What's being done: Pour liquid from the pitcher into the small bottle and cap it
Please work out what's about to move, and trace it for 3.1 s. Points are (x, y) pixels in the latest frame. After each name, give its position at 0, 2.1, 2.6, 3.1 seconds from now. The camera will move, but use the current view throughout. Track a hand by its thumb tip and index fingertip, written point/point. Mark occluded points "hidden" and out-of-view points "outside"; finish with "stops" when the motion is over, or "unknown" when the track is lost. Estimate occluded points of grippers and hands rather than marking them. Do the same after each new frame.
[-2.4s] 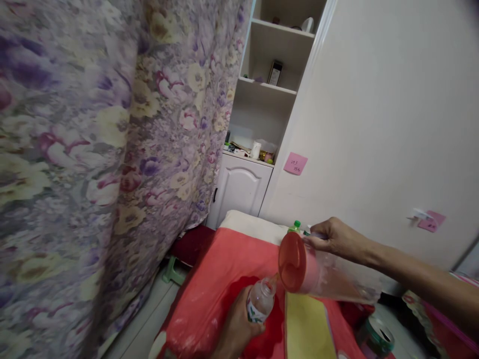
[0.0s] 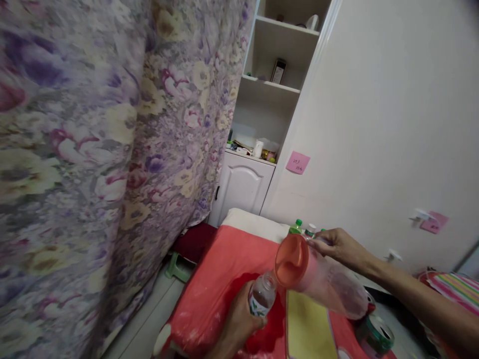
clear pitcher with orange lid: (318, 276) (328, 295) stops
white bottle cap: (344, 355) hidden hidden (280, 278)
left hand: (264, 324)/(264, 289) (268, 308)/(265, 281) (264, 314)/(262, 284) (268, 319)/(267, 286)

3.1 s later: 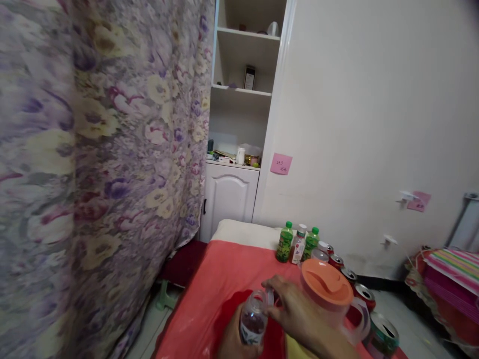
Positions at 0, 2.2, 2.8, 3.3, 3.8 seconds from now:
left hand: (261, 349)/(258, 308) (256, 354)/(258, 308) stops
right hand: (271, 313)/(263, 289) (258, 308)/(258, 296) (270, 307)/(255, 306) (268, 311)/(253, 303) (263, 312)/(253, 298)

